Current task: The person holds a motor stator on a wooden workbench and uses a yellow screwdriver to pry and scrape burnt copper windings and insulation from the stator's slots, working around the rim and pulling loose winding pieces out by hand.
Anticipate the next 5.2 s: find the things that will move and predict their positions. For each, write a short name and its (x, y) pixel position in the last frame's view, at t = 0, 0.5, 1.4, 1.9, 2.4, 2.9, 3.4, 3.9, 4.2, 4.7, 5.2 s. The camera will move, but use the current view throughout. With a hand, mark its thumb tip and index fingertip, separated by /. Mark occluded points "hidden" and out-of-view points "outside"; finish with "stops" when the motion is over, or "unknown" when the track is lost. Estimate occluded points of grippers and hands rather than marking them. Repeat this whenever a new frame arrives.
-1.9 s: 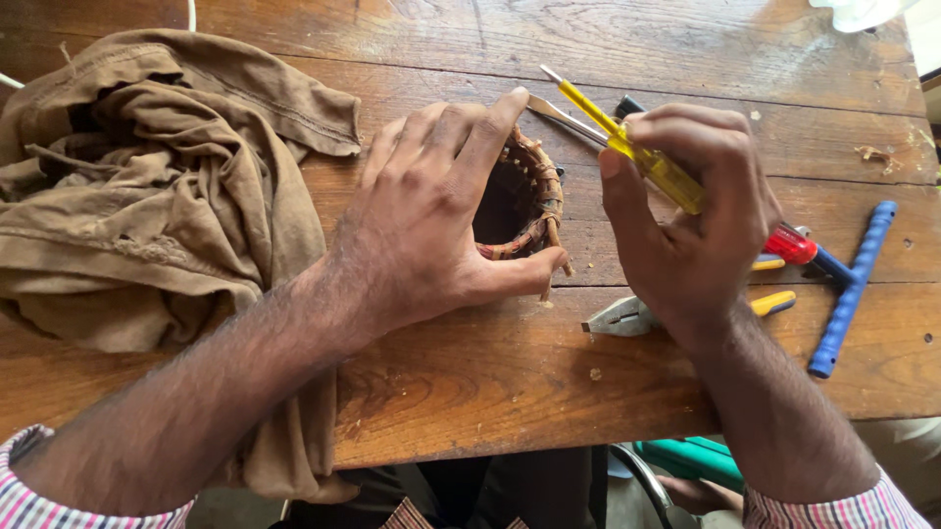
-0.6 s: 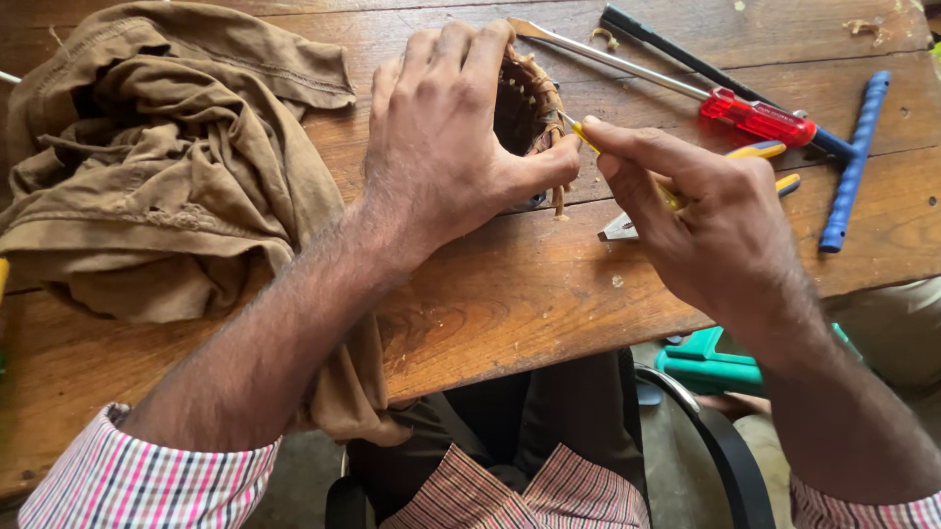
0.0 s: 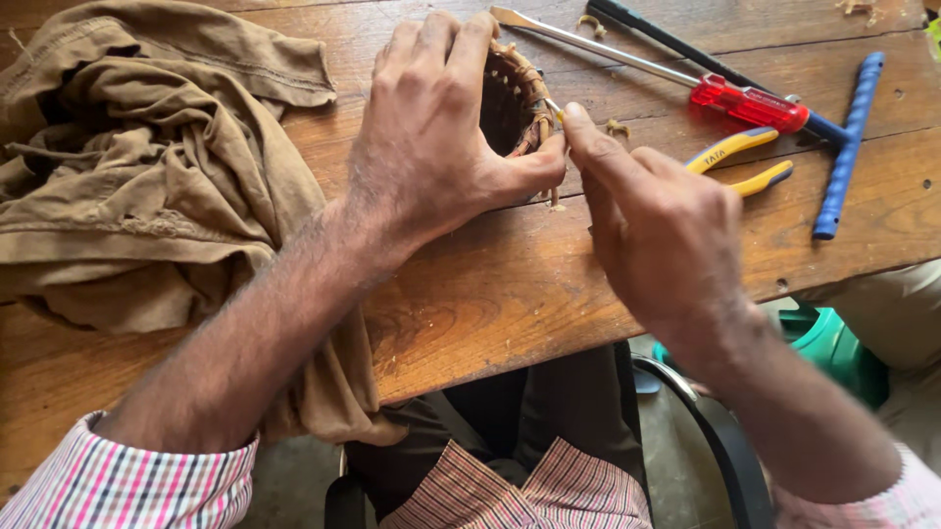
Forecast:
motor stator with copper windings: (504, 106) (498, 110) (496, 106) (492, 105) (490, 104) (495, 93) (493, 72) (486, 72) (488, 86) (472, 74) (483, 83)
small yellow screwdriver: (566, 125) (588, 174) (568, 140) (595, 181) (564, 129) (570, 169) (555, 149) (548, 141) (539, 86) (568, 93) (531, 65)
left hand: (559, 137)/(484, 24) (530, 113)/(481, 29) (513, 99)/(478, 24) (516, 105)/(480, 20) (512, 93)/(483, 27) (504, 80)/(472, 47) (483, 45)/(457, 25) (472, 47)/(446, 44) (474, 46)/(442, 4) (483, 42)/(435, 8) (543, 128)/outside
right hand: (588, 178)/(577, 124) (578, 180)/(568, 103) (566, 150)/(564, 121) (599, 151)/(565, 115) (570, 141)/(561, 112) (560, 138)/(560, 106) (544, 118)/(549, 79) (536, 107)/(540, 77) (542, 100)/(545, 75) (527, 72)/(542, 53) (550, 59)/(557, 40)

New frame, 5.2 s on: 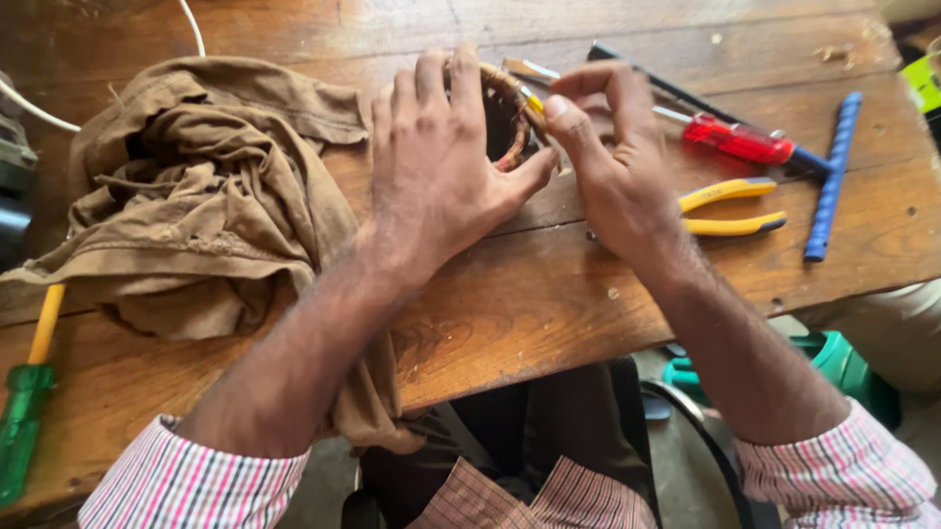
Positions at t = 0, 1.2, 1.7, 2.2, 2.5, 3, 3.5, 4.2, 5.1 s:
motor stator with copper windings: (497, 123) (501, 123) (456, 143) (474, 130) (472, 133) (472, 134) (472, 132) (474, 124) (481, 122)
small yellow screwdriver: (540, 109) (495, 94) (537, 108) (570, 119) (586, 125) (610, 84) (604, 101) (620, 72) (576, 84)
left hand: (550, 162)/(456, 44) (516, 199)/(460, 92) (536, 181)/(445, 60) (528, 180)/(438, 71) (529, 183)/(435, 65) (526, 185)/(436, 74) (528, 182)/(437, 70) (524, 172)/(433, 66) (529, 166)/(434, 55)
right hand: (556, 104)/(562, 88) (253, 37)/outside unknown

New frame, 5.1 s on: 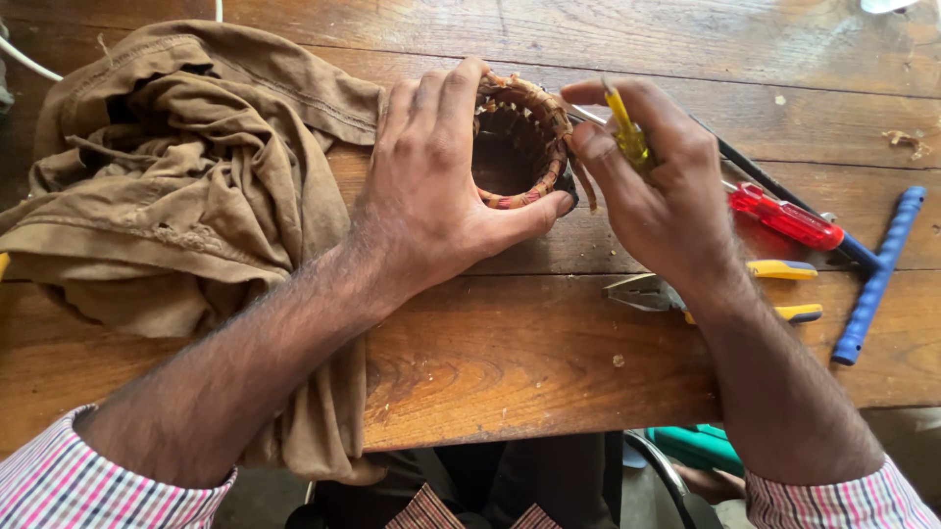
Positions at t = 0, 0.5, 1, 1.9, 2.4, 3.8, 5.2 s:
motor stator with copper windings: (513, 145) (513, 145) (515, 145) (493, 136) (504, 140) (499, 159) (479, 150)
small yellow screwdriver: (625, 126) (625, 110) (625, 78) (618, 154) (610, 161) (590, 189) (613, 171)
left hand: (556, 203)/(476, 65) (556, 200)/(479, 66) (556, 207)/(484, 65) (507, 206)/(496, 39) (509, 217)/(521, 37) (498, 234)/(535, 60) (478, 259)/(495, 67)
right hand: (584, 126)/(573, 101) (587, 131)/(577, 112) (629, 110)/(606, 91) (572, 157)/(589, 144) (561, 177)/(577, 160) (544, 211)/(598, 169) (599, 191)/(612, 144)

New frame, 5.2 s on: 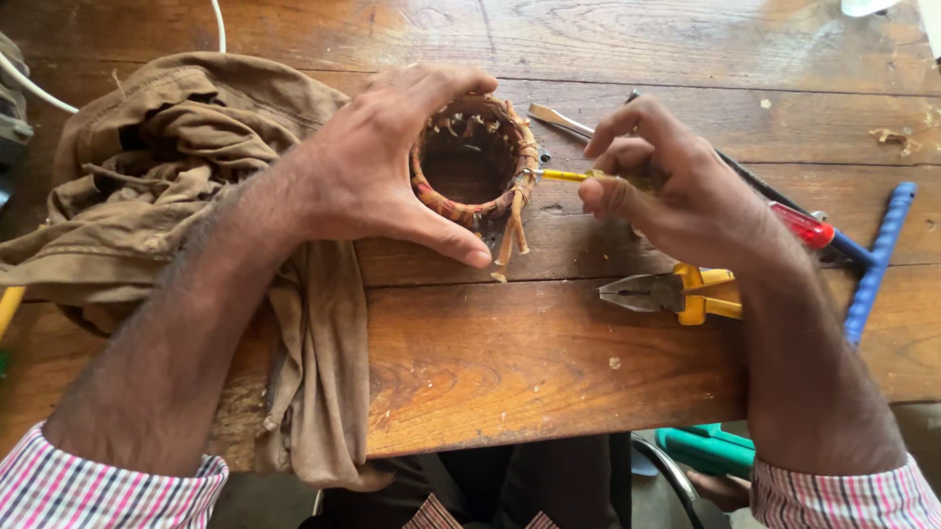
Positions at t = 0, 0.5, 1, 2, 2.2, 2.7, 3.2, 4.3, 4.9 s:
motor stator with copper windings: (472, 165) (471, 151) (481, 127) (501, 169) (501, 166) (494, 163) (489, 161) (493, 165) (495, 169)
small yellow screwdriver: (603, 179) (588, 157) (543, 134) (613, 153) (616, 159) (608, 179) (600, 189) (642, 133) (632, 160)
left hand: (475, 269)/(485, 85) (513, 246)/(464, 68) (551, 197)/(445, 52) (546, 232)/(526, 148) (546, 216)/(506, 156) (523, 164)/(509, 143) (517, 170)/(500, 165) (500, 169)/(520, 157) (513, 174)/(522, 146)
right hand: (590, 200)/(601, 154) (580, 158)/(606, 134) (551, 148)/(569, 128) (580, 147)/(598, 115) (572, 147)/(585, 123) (555, 155)/(565, 152) (553, 183)/(561, 173) (609, 123)/(638, 86) (590, 131)/(639, 77)

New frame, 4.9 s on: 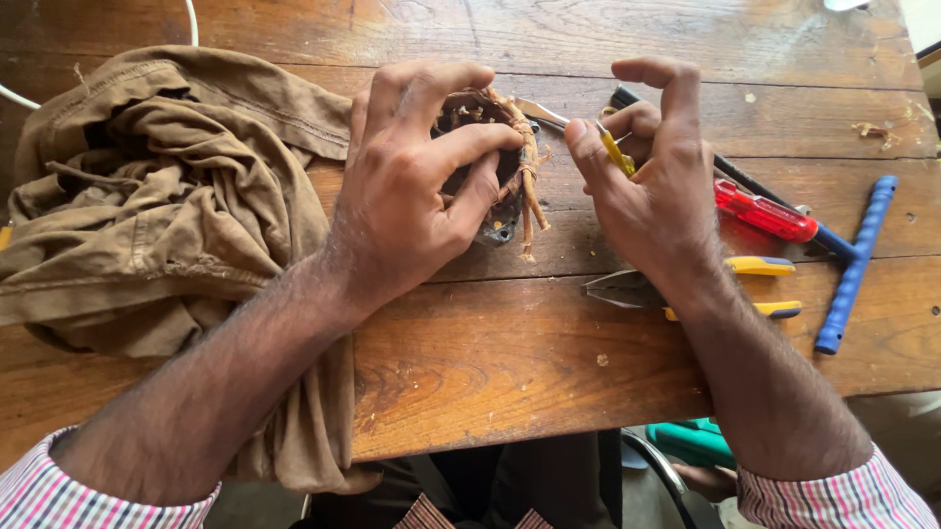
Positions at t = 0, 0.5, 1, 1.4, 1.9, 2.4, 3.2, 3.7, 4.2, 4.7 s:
motor stator with copper windings: (479, 165) (475, 158) (479, 160) (483, 163) (486, 166) (488, 162) (497, 146) stops
small yellow screwdriver: (617, 154) (603, 159) (615, 106) (629, 123) (620, 192) (614, 188) (600, 238) (580, 228) (558, 172) (556, 198)
left hand: (497, 170)/(507, 141) (508, 156)/(490, 138) (506, 155)/(493, 128) (541, 219)/(475, 151) (517, 210)/(476, 139) (526, 226)/(485, 102) (545, 210)/(489, 65) (568, 197)/(467, 80) (577, 188)/(465, 71) (565, 188)/(458, 68)
right hand: (575, 126)/(624, 71) (562, 131)/(614, 71) (591, 120)/(607, 68) (602, 121)/(626, 93) (595, 171)/(599, 150) (591, 167)/(586, 152) (576, 226)/(569, 180) (557, 200)/(558, 172) (568, 175)/(563, 154) (572, 173)/(579, 147)

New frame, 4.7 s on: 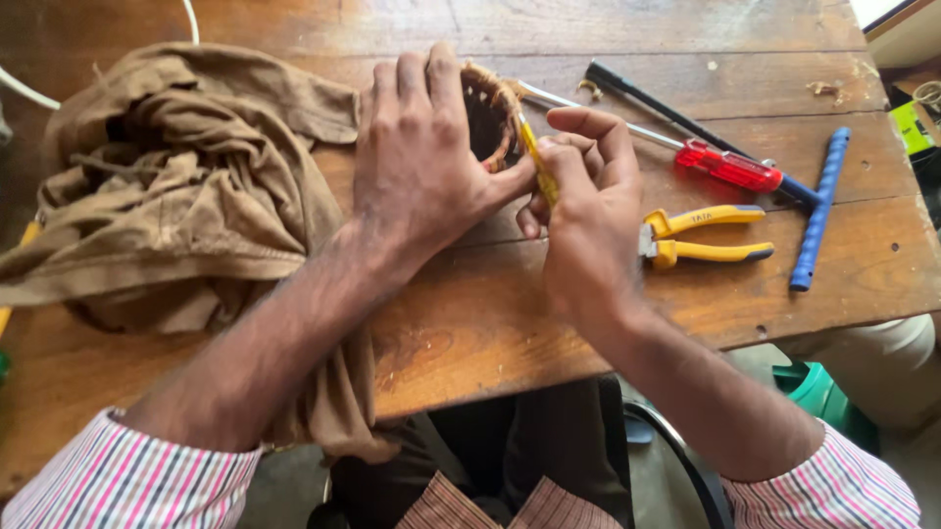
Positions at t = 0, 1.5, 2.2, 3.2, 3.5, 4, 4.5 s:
motor stator with copper windings: (482, 123) (473, 124) (518, 139) (463, 115) (458, 120) stops
small yellow screwdriver: (541, 168) (542, 151) hidden (568, 116) (559, 133) (528, 114) (547, 108)
left hand: (548, 159)/(440, 54) (503, 193)/(440, 55) (479, 145)/(448, 62) (504, 180)/(403, 45) (500, 183)/(405, 46) (491, 194)/(404, 51) (489, 187)/(409, 49)
right hand: (553, 142)/(558, 119) (520, 130)/(532, 91) (390, 96)/(404, 31) (543, 93)/(557, 90) (528, 120)/(542, 102) (537, 114)/(548, 108) (561, 110)/(562, 94)

